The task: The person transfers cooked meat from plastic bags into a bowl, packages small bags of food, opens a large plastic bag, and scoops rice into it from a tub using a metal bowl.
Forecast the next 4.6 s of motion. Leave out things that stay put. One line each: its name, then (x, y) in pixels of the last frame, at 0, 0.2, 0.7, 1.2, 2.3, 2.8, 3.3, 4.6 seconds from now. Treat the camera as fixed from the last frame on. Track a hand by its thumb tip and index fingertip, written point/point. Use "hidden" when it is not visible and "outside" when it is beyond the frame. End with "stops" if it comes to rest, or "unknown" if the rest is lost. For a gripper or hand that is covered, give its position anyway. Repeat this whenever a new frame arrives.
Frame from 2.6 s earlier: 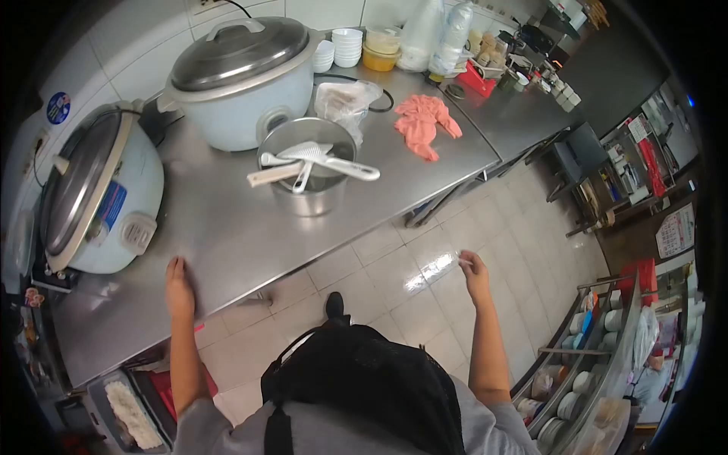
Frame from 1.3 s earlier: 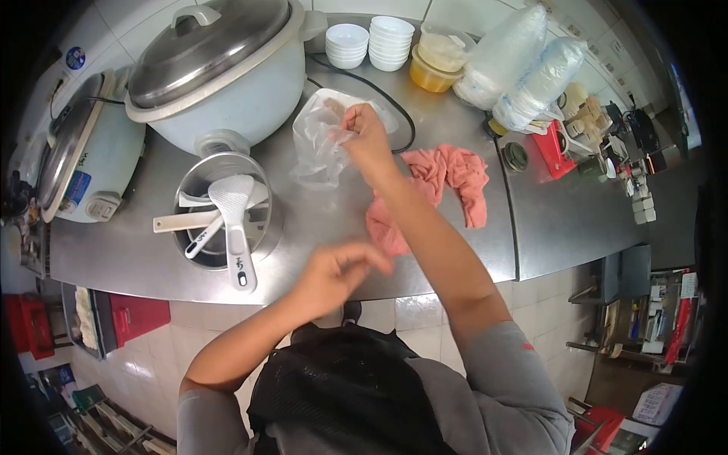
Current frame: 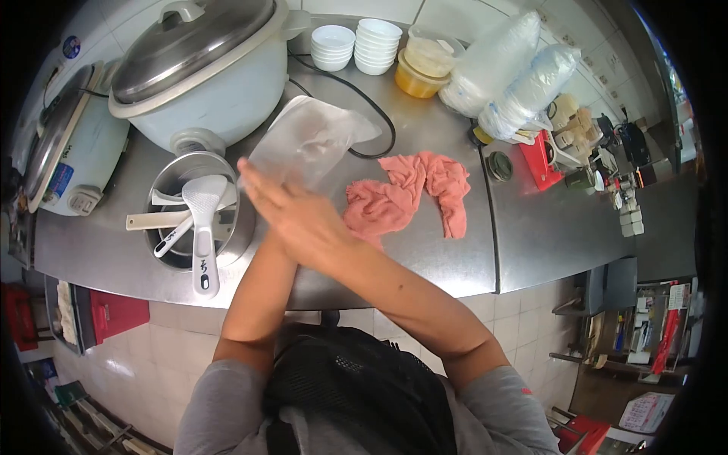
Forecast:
small clear plastic bag of meat: (305, 146) (307, 157) (385, 178) (430, 152) (462, 199) (417, 317) (394, 250) (382, 214)
empty white square bowl: (309, 118) (309, 118) (356, 100) (312, 87) (303, 145) stops
left hand: (297, 157)/(297, 154) (307, 163)/(300, 155) (362, 133)/(361, 132) (298, 121)/(290, 113) (487, 196)/(482, 165) (398, 314)/(443, 281) (408, 312)/(425, 301) (368, 236)/(369, 225)
right hand: (289, 218)/(254, 181) (279, 253)/(244, 217) (430, 168)/(454, 139) (441, 161)/(437, 150) (417, 267)/(425, 235) (406, 301)/(392, 297) (412, 233)/(412, 223) (384, 225)/(382, 205)

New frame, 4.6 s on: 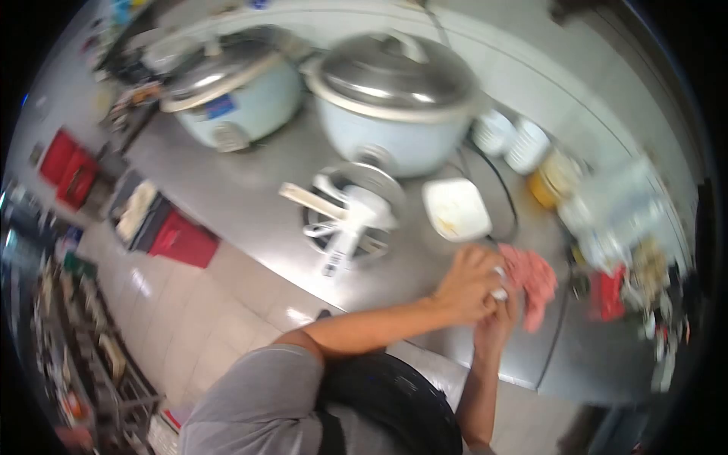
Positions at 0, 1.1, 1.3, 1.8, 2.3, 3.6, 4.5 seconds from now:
small clear plastic bag of meat: (498, 287) (581, 231) (553, 232) stops
white square bowl for meat: hidden hidden hidden (174, 58) (174, 58) (174, 56) (170, 150)
translucent plastic dome cover: (168, 50) (168, 50) (168, 50) (168, 50) (163, 59) (89, 128) (322, 408)
left hand: (489, 298)/(495, 290) (318, 342)/(327, 334) (268, 333)/(275, 326) (142, 279)/(148, 272) (112, 250)/(114, 247) (166, 60)/(173, 60) (150, 139)/(172, 136)
right hand: (497, 295)/(501, 281) (575, 235)/(581, 218) (565, 228)/(581, 199) (135, 80)/(131, 56) (149, 66)/(149, 60) (66, 121)/(70, 115) (321, 427)/(328, 427)

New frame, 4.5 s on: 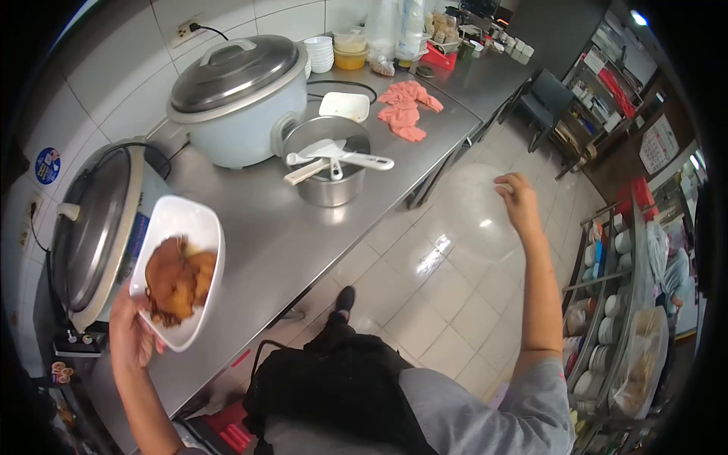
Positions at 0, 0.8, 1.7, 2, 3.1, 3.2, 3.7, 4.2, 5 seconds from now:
small clear plastic bag of meat: (382, 66) (382, 66) (384, 63) (379, 74) (422, 99) (422, 100) (415, 107) (421, 102) (422, 79)
white square bowl for meat: (179, 271) (344, 99) (344, 105) stops
translucent plastic dome cover: (480, 213) (466, 106) (454, 85) stops
left hand: (141, 300)/(154, 274) (329, 99)/(326, 101) (418, 116)/(411, 114) (413, 104)/(410, 105) (428, 86)/(420, 87) (431, 89)/(421, 89) (416, 88)/(409, 87) (419, 85)/(420, 86) (400, 44)/(401, 43)
right hand: (499, 190)/(499, 182) (474, 89)/(469, 85) (392, 67)/(391, 63) (379, 66)/(378, 62) (424, 87)/(424, 81) (422, 86)/(422, 80) (413, 93)/(410, 89) (421, 89)/(418, 85) (440, 78)/(440, 73)

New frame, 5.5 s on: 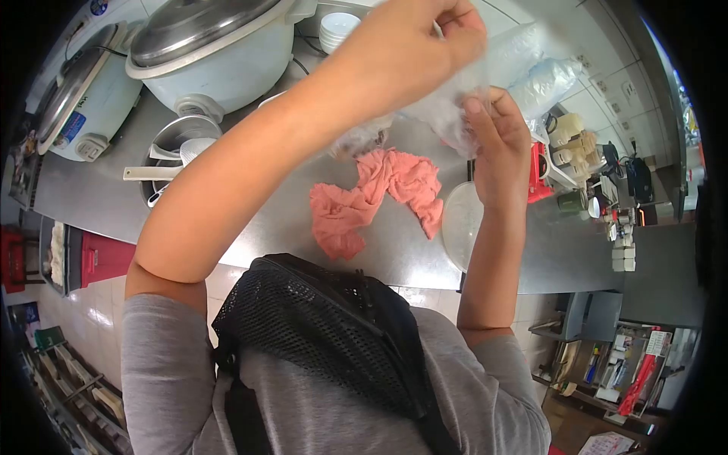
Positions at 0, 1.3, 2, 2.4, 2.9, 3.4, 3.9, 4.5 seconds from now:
small clear plastic bag of meat: (421, 116) (392, 177) (354, 177) (363, 170) (390, 160) (339, 162) (371, 165) (383, 153)
white square bowl for meat: (298, 118) (298, 118) (297, 118) (299, 101) (314, 190) (326, 208) (328, 167) (299, 119)
left hand: (474, 48)/(470, 42) (378, 167)/(375, 160) (283, 147)/(270, 143) (270, 123)/(274, 119) (266, 157)/(289, 119) (290, 172)/(299, 163) (320, 123)/(319, 115) (237, 97)/(246, 79)
right hand: (472, 96)/(465, 96) (432, 186)/(425, 174) (411, 185)/(406, 153) (413, 186)/(414, 144) (402, 183)/(391, 129) (413, 216)/(373, 179) (376, 200)/(399, 141) (424, 165)/(440, 116)

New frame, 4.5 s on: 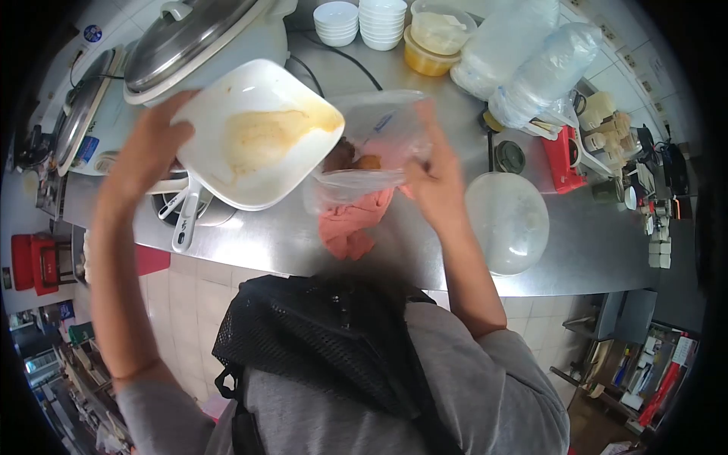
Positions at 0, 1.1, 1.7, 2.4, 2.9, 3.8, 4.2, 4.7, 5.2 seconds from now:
small clear plastic bag of meat: (366, 154) (412, 183) (418, 177) (416, 223) (423, 177) (411, 239) (516, 286) (518, 365) (509, 379)
white square bowl for meat: (258, 134) (297, 128) stops
left hand: (191, 127)/(205, 102) (409, 152)/(431, 136) (374, 205)/(397, 145) (373, 208)/(403, 211) (398, 192)/(420, 161) (368, 158)/(396, 159) (506, 318)/(517, 308) (523, 382)/(528, 380) (519, 374)/(521, 371)
right hand: (416, 163)/(431, 104) (408, 204)/(433, 156) (373, 176)/(385, 147) (372, 201)/(368, 175) (381, 174)/(386, 149) (412, 200)/(413, 202) (535, 309)/(545, 294) (526, 375)/(532, 367) (520, 388)/(526, 381)

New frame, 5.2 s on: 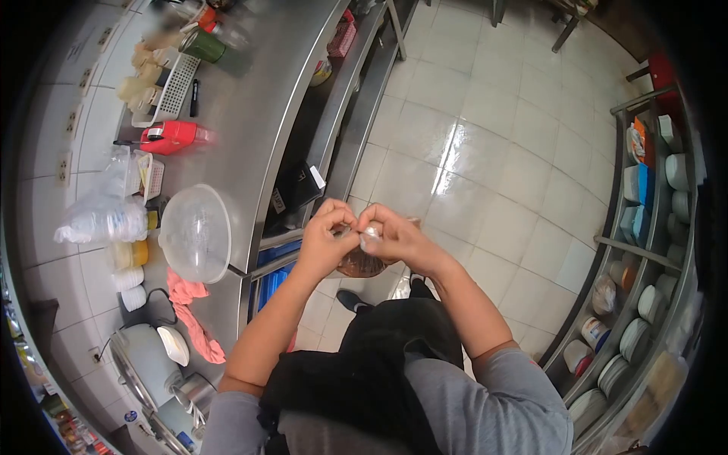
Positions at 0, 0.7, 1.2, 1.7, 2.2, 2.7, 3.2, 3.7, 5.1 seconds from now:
small clear plastic bag of meat: (366, 253) (309, 135) (318, 108) (318, 108) (318, 108) (318, 108) hidden hidden hidden
black bill folder: (298, 187) (298, 187) (292, 186) (324, 157) (318, 141) (318, 141) (318, 141) hidden hidden
large clear plastic bag with food: hidden hidden hidden (267, 172) (267, 172) (299, 188) (338, 209) (217, 275) (174, 371)
left hand: (357, 236)/(354, 229) (271, 202)/(259, 168) (274, 202)/(261, 171) (280, 201)/(261, 170) (281, 205)/(253, 176) (271, 212)/(257, 178) (264, 206)/(250, 177) (225, 362)/(221, 346) (202, 377)/(196, 375)
right hand: (368, 251)/(365, 230) (313, 133)/(306, 125) (314, 184)/(325, 178) (339, 171)/(345, 165) (283, 182)/(288, 161) (259, 195)/(268, 185) (363, 215)/(372, 192) (244, 297)/(248, 257) (194, 379)/(184, 370)

